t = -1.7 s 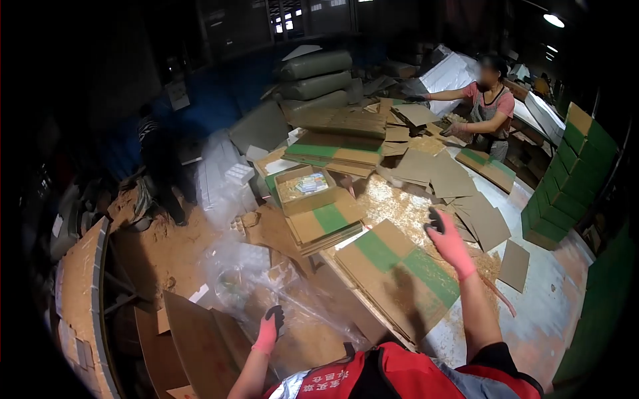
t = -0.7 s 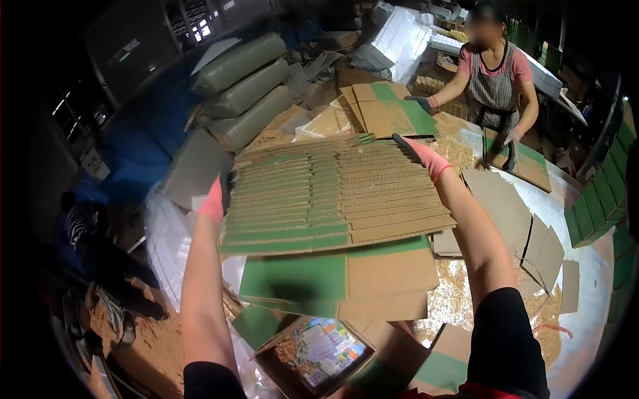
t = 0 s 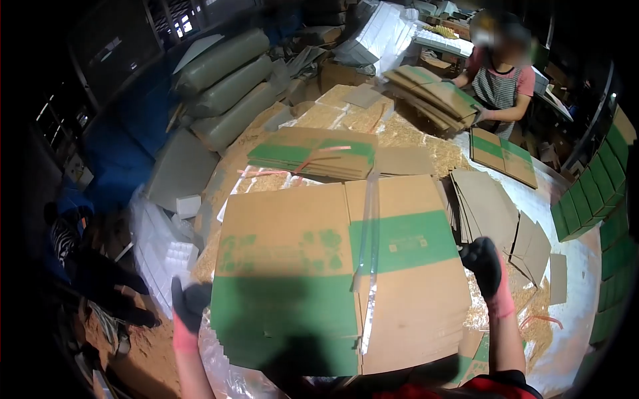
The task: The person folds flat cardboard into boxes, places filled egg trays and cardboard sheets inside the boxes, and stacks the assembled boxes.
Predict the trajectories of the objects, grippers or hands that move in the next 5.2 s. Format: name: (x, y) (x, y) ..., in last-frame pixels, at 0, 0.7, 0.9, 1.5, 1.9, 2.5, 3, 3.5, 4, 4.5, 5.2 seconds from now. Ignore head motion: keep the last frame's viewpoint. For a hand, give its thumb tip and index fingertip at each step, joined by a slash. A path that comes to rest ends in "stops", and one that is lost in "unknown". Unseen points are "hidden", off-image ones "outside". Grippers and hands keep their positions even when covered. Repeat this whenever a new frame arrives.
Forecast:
stack of flattened green and brown cartons: (337, 274) (357, 236) (345, 230) outside outside outside outside outside outside outside hidden
green and brown cardboard box: (474, 357) (474, 357) (474, 357) (474, 357) (474, 357) (474, 357) (474, 357) (474, 357) (474, 357) (466, 367) (572, 351)
left hand: (179, 279)/(207, 282) (216, 232)/(232, 230) (180, 243)/(199, 236) unknown
right hand: (480, 244)/(466, 247) (472, 255)/(462, 261) (474, 278)/(464, 281) outside outside (343, 397)/(349, 396) outside outside outside/(371, 389) outside unknown

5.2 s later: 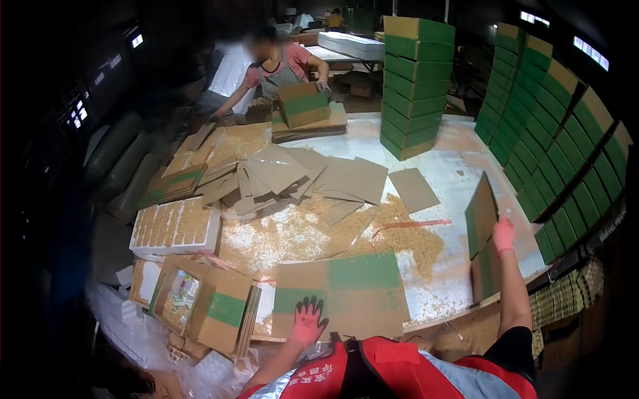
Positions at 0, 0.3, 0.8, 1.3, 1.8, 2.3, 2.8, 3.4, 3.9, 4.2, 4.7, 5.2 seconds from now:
green and brown cardboard box: (483, 237) (470, 216) (363, 168) (330, 287) (351, 287) (308, 289) (318, 287) (324, 268) (316, 282) (314, 278) (300, 284) (297, 280)
white foam egg tray filled with husks: (198, 225) (198, 225) (198, 225) (198, 225) (198, 225) (198, 225) (198, 225) (198, 225) (198, 225) (198, 225) (195, 219) (342, 262)
left hand: (327, 320)/(320, 300) (323, 322)/(317, 304) (298, 308)/(288, 289) (309, 287)/(320, 260) (310, 304)/(328, 294) (301, 303)/(301, 280) (302, 284)/(297, 254) (286, 295)/(297, 290) (274, 280)/(274, 271) (281, 283)/(273, 268) (277, 279)/(270, 261) (272, 264)/(280, 261)
right hand: (497, 216)/(503, 212) (466, 236)/(471, 232) (350, 169)/(357, 158) (359, 277)/(361, 254) (341, 254)/(336, 224) (335, 283)/(335, 276) (335, 261)/(347, 241) (327, 287)/(314, 271) (325, 273)/(318, 254) (259, 235)/(256, 217) (205, 214)/(203, 221) (378, 246)/(370, 232)

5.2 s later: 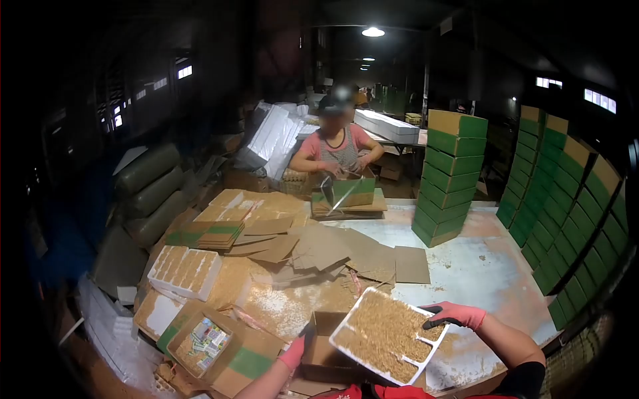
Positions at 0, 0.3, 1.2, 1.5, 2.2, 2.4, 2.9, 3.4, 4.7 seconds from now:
green and brown cardboard box: (334, 349) (360, 366) (337, 346) (351, 352) (337, 355) (337, 355) (348, 346) (356, 348) (476, 336)
green and brown cardboard box: (424, 349) (424, 349) (424, 349) (424, 349) (424, 349) (424, 349) (424, 349) (424, 349) (392, 348)
white foam egg tray filled with husks: (389, 335) (362, 353) (324, 341) (324, 341) hidden hidden hidden hidden hidden
plain brown cardboard sheet: (275, 249) (275, 249) (278, 252) (326, 301) (374, 336) (364, 341) (361, 342) (354, 354) (481, 341)
small printed card: hidden hidden hidden hidden hidden hidden (189, 326) (340, 352) hidden
left hand: (314, 332)/(319, 330) (321, 332)/(323, 329) (321, 346)/(312, 333) (319, 345)/(313, 333) (295, 342)/(293, 333) (215, 333)/(208, 329) (188, 328)/(187, 326) (331, 355)/(339, 347) (419, 341)/(412, 339)
right hand: (423, 322)/(414, 311) (388, 336)/(384, 329) (272, 265)/(268, 258) (327, 274)/(324, 262) (399, 321)/(399, 316) (391, 331)/(389, 320) (350, 369)/(342, 351) (372, 355)/(368, 344) (411, 389)/(414, 373)

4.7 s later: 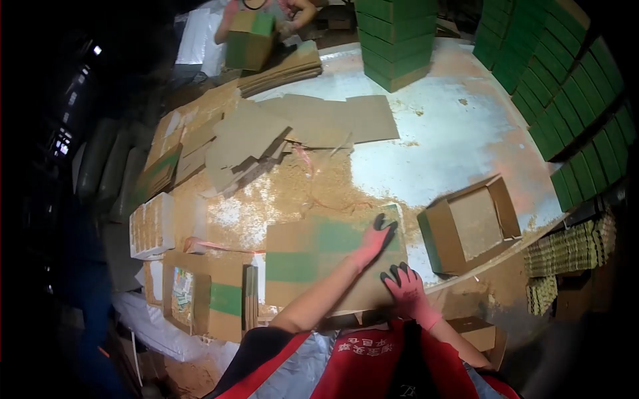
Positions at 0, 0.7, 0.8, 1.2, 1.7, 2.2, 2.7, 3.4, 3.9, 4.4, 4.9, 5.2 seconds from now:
green and brown cardboard box: (334, 264) (263, 266) (256, 267) (293, 246) (283, 272) (291, 271) (277, 251) (260, 270) (258, 230) (285, 246) (278, 256) (292, 258)
white foam egg tray filled with husks: (158, 223) (158, 223) (158, 223) (158, 223) (158, 223) (158, 223) (158, 223) (158, 223) (158, 224) (175, 217) (323, 245) (307, 249)
left hand: (391, 227)/(384, 221) (298, 259)/(292, 236) (298, 267)/(293, 244) (274, 289)/(271, 284) (299, 259)/(290, 236) (298, 272)/(279, 236) (264, 268)/(261, 255) (258, 264)/(252, 249) (248, 266)/(243, 251) (275, 259)/(267, 246) (259, 253)/(266, 245) (254, 251)/(267, 247)
right hand: (388, 299)/(387, 279) (330, 266)/(323, 235) (315, 268)/(306, 230) (315, 185)/(300, 173) (318, 235)/(307, 218) (319, 206)/(319, 183) (281, 252)/(282, 241) (155, 247)/(161, 249) (160, 233)/(166, 234) (181, 210)/(181, 211) (331, 215)/(323, 203) (319, 230)/(315, 220)

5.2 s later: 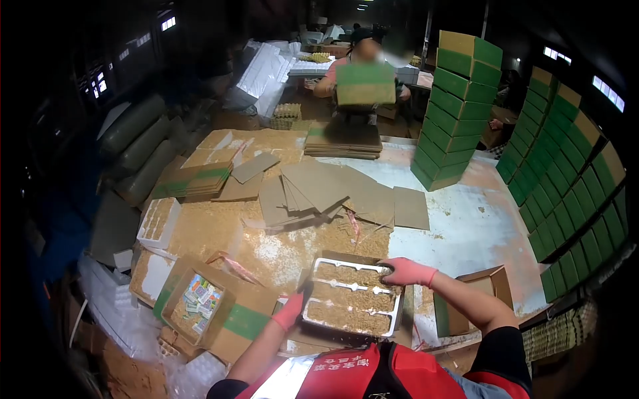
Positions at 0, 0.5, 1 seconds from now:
green and brown cardboard box: (349, 299) (350, 280) (342, 281)
left hand: (310, 287)/(318, 287) (322, 279)/(311, 273) (198, 291)/(187, 285)
right hand: (385, 280)/(380, 272) (333, 242)/(327, 225) (348, 215)/(332, 208)

